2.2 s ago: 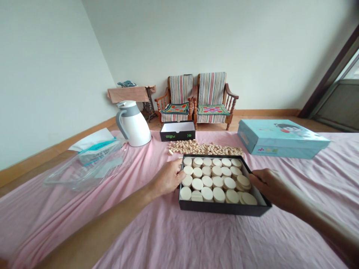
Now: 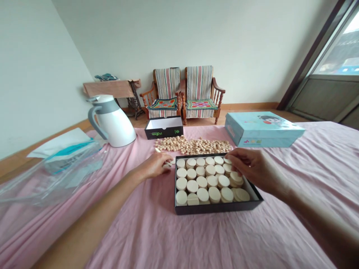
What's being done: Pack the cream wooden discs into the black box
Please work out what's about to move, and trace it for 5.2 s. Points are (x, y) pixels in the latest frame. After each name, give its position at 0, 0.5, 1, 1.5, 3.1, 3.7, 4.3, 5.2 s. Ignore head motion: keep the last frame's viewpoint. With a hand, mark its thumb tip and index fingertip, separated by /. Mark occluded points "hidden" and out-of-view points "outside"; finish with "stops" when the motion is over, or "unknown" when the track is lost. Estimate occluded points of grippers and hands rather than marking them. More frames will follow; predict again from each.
cream wooden disc: hidden (170, 163) (170, 163) (166, 162) (242, 190) (241, 190) (241, 190) hidden
left hand: (172, 168)/(175, 164) (150, 165)/(152, 162) (151, 169)/(155, 169) (150, 170)/(155, 170) (153, 170)/(155, 168) (172, 191)/(166, 201) (172, 190)/(171, 199) (132, 157)/(140, 167)
right hand: (228, 157)/(228, 164) (174, 159)/(169, 154) (172, 162)/(168, 157) (168, 166)/(162, 163) (247, 182)/(249, 186) (262, 155)/(248, 156) (242, 157)/(221, 159) (165, 170)/(161, 165)

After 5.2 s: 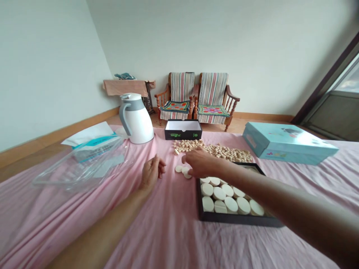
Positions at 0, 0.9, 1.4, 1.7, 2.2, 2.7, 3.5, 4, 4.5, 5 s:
cream wooden disc: (186, 170) (217, 176) (240, 181) (230, 177) hidden hidden hidden hidden hidden hidden
cream wooden disc: (179, 169) (179, 169) (179, 169) (179, 169) (179, 169) (200, 178) (258, 201) (257, 202) hidden hidden
cream wooden disc: (188, 175) (188, 175) (188, 175) (188, 175) (188, 175) (188, 175) (188, 175) (188, 175) (188, 175) (196, 160)
left hand: (160, 155)/(165, 166) (165, 157)/(167, 167) (169, 158)/(169, 167) (169, 159)/(170, 167) (169, 159)/(169, 165) (168, 160)/(169, 167) (171, 161)/(170, 166) stops
right hand: (191, 172)/(185, 166) (184, 172)/(182, 167) (249, 187)/(235, 179) (236, 183)/(224, 177) (202, 166)/(194, 162) (179, 172)/(174, 167) (269, 207)/(250, 198) (263, 195)/(249, 188) (190, 171)/(185, 167) (197, 163)/(191, 158)

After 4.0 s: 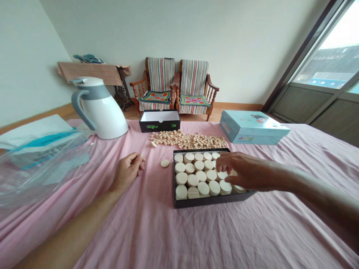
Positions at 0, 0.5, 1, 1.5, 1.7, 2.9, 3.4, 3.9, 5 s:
cream wooden disc: (165, 163) (165, 163) (171, 152) (204, 160) (192, 164) hidden hidden hidden hidden
cream wooden disc: hidden hidden hidden hidden hidden hidden (213, 149) (219, 162) hidden
right hand: (230, 178)/(220, 173) (165, 164)/(160, 160) (170, 156)/(164, 151) (206, 163)/(201, 161) (192, 168)/(187, 165) (159, 144)/(155, 142) (217, 154)/(211, 151) (223, 168)/(217, 161) (198, 162)/(195, 163)

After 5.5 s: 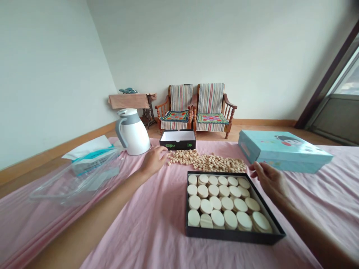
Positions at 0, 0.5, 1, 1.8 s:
black box lid with white lining: (178, 140) (178, 139) (197, 131) (223, 161)
left hand: (167, 154)/(169, 152) (177, 143)/(175, 139) (185, 151)/(185, 154) (181, 142)/(195, 147)
right hand: (254, 163)/(251, 168) (246, 168)/(245, 175) (238, 149)/(233, 147) (254, 166)/(254, 152)

